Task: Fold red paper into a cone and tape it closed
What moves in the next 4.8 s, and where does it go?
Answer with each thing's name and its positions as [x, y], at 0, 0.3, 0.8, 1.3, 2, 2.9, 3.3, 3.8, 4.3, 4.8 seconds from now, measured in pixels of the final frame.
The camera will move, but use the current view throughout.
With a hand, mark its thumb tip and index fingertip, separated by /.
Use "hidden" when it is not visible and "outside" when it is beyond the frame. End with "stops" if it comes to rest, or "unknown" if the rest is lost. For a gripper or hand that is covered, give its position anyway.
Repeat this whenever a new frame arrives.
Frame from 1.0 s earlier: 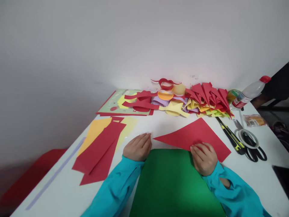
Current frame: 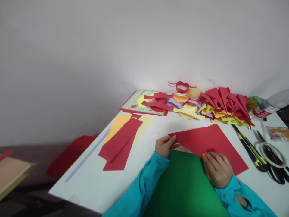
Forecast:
red paper sheet with a pointed corner: [210, 142] [209, 142] [213, 142] [209, 144] [204, 149] [202, 147] stops
left hand: [178, 136]/[177, 136] [175, 134]/[175, 136] [184, 138]/[184, 137] [190, 141]/[190, 145] [179, 134]/[183, 134] [174, 134]/[175, 129] [187, 148]/[183, 139] stops
right hand: [205, 159]/[201, 156] [205, 159]/[200, 156] [206, 158]/[205, 148] [192, 143]/[193, 145] [185, 138]/[188, 143] [208, 140]/[212, 131] [209, 141]/[209, 133] [209, 143]/[209, 134] [209, 143]/[209, 135] [210, 140]/[210, 133]

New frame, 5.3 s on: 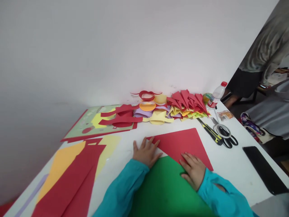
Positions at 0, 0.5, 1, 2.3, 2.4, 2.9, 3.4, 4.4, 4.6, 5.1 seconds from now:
red paper sheet with a pointed corner: [183, 145] [185, 171] [182, 175] [178, 161] [178, 162] [177, 166] stops
left hand: [160, 151]/[160, 140] [179, 179]/[178, 159] outside/[175, 193] [152, 169]/[152, 173] [152, 171]/[152, 172] [149, 177]/[150, 172] [195, 204]/[186, 177] [192, 211]/[181, 180] stops
right hand: [181, 174]/[178, 159] [190, 174]/[187, 162] [188, 215]/[185, 183] [190, 157]/[194, 155] [190, 156]/[194, 154] [190, 157]/[195, 155] stops

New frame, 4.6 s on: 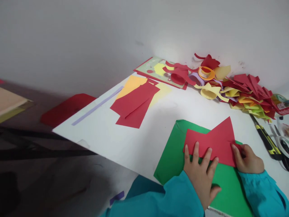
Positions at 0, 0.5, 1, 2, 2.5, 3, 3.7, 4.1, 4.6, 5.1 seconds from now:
red paper sheet with a pointed corner: [214, 143] [213, 143] [212, 144] [215, 139] [214, 139] [214, 138] [211, 135] [212, 134] [210, 133] [212, 135]
left hand: [222, 190]/[219, 158] [220, 191]/[219, 158] [213, 181]/[220, 158] [195, 168]/[209, 151] [193, 169]/[208, 152] [194, 170]/[207, 151] [195, 174]/[206, 149] [203, 178]/[209, 148] [200, 177]/[211, 150] [201, 177]/[214, 151]
right hand: [232, 146]/[236, 148] [232, 146]/[237, 149] [232, 144]/[236, 148] [226, 159]/[223, 139] [223, 157]/[221, 140] [224, 157]/[221, 141] [205, 166]/[205, 146] [205, 168]/[208, 144] [218, 153]/[214, 141] [228, 145]/[222, 133]

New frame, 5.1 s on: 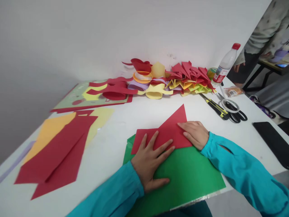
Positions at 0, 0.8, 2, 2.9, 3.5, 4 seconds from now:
red paper sheet with a pointed corner: [168, 133] [166, 133] [168, 133] [169, 136] [160, 136] [160, 137]
left hand: [170, 182]/[175, 147] [173, 181]/[177, 146] [170, 180]/[178, 149] [155, 195]/[149, 155] [171, 202]/[163, 159] [168, 204]/[162, 159]
right hand: [184, 133]/[178, 125] [176, 143]/[177, 125] [179, 144]/[180, 123] [185, 141]/[184, 125] [171, 139]/[164, 126] [171, 138]/[164, 126]

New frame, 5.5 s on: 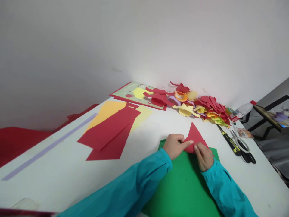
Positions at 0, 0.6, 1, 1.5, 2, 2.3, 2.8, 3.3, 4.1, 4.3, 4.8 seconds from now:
red paper sheet with a pointed corner: [195, 138] [196, 139] [197, 138] [201, 137] [198, 137] [197, 139] [189, 134] [192, 136] [193, 137] [193, 136] [191, 137]
left hand: [194, 142]/[185, 147] [188, 132]/[187, 142] [187, 134]/[185, 143] [192, 146]/[190, 148] [186, 141]/[186, 142] [188, 145]/[187, 149] [186, 143]/[186, 143] [194, 150]/[197, 149] [194, 149]/[195, 150] [192, 149]/[193, 150] [193, 153]/[193, 154]
right hand: [194, 148]/[195, 154] [193, 146]/[191, 152] [193, 146]/[190, 151] [192, 145]/[189, 148] [191, 146]/[194, 151] [188, 148]/[194, 152] [194, 150]/[198, 152] [197, 150]/[196, 148] [196, 148]/[195, 148] [196, 149]/[195, 148] [195, 153]/[193, 153]

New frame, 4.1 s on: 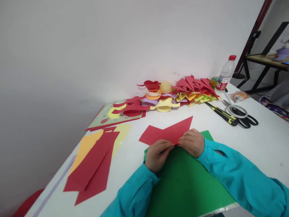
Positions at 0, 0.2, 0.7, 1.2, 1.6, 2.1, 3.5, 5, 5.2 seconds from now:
red paper sheet with a pointed corner: [171, 133] [171, 133] [170, 134] [167, 134] [167, 135] [165, 137] [178, 124] [177, 129] [174, 128]
left hand: [173, 147]/[176, 147] [173, 147]/[176, 147] [176, 150]/[178, 150] [175, 149]/[177, 149] [175, 149]/[177, 150] [177, 149]/[177, 150] [154, 137]/[156, 137] [171, 145]/[173, 146] [162, 143]/[165, 143]
right hand: [178, 144]/[177, 143] [178, 144]/[178, 143] [178, 149]/[178, 149] [178, 147]/[180, 150] [179, 146]/[183, 149] [185, 146]/[194, 143] [198, 130]/[192, 130] [183, 142]/[179, 139] [188, 135]/[185, 134]

